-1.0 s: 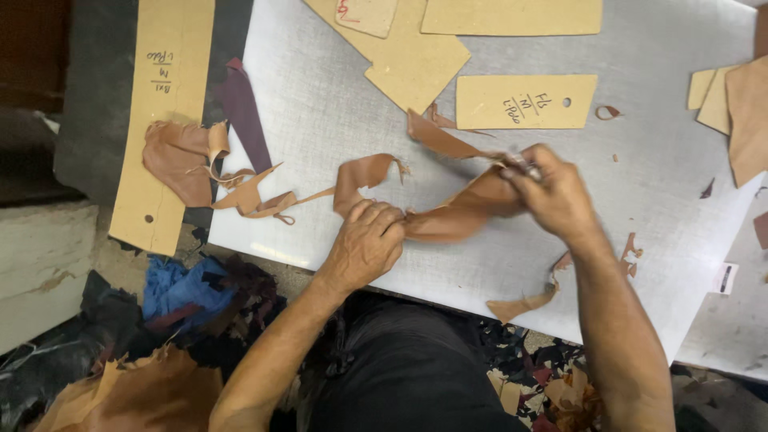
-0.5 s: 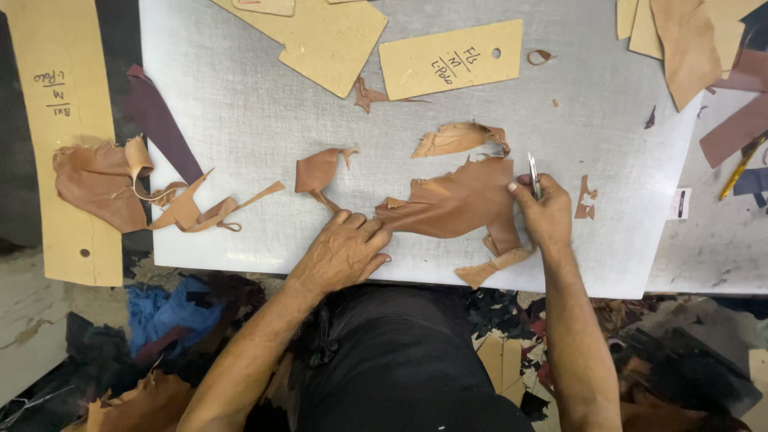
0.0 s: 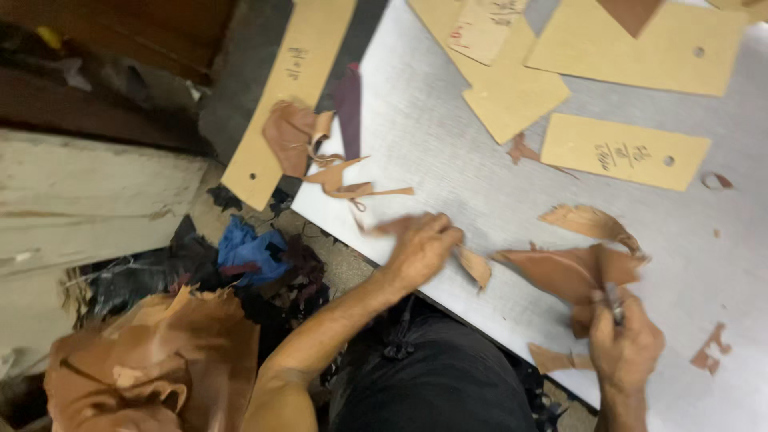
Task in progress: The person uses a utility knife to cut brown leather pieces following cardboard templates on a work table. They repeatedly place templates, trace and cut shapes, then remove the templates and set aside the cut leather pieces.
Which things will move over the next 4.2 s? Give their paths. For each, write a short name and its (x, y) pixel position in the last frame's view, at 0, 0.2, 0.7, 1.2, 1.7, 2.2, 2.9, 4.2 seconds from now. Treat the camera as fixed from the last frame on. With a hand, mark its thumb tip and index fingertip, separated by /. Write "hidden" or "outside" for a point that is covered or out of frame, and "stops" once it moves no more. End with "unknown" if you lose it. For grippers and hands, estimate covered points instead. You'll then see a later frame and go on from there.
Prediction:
metal utility knife: (614, 305) (512, 284) outside (518, 198) (566, 331) (576, 319) outside hidden
large brown leather offcut: (572, 274) (487, 291) outside hidden hidden hidden hidden hidden
crumpled brown leather piece: (293, 136) (293, 136) (299, 131) (399, 186) (483, 174) (579, 344) hidden hidden
jagged tan leather strip: (335, 180) (335, 180) (335, 180) (383, 237) hidden hidden hidden hidden
small rectangular labeled cardboard template: (624, 152) (624, 152) (624, 152) (624, 152) (624, 152) (624, 152) (622, 136) hidden
left hand: (465, 249)/(471, 245) (484, 276)/(497, 265) (315, 145)/(306, 132) (381, 230)/(384, 218) (491, 198)/(500, 172) (533, 301)/(557, 297) (549, 162)/(561, 121) (384, 323)/(379, 306)
right hand: (594, 295)/(603, 294) (496, 296)/(493, 284) (735, 49)/(745, 31) (543, 206)/(548, 195) (553, 343)/(583, 341) (572, 331)/(579, 298) outside (473, 290)/(470, 277)

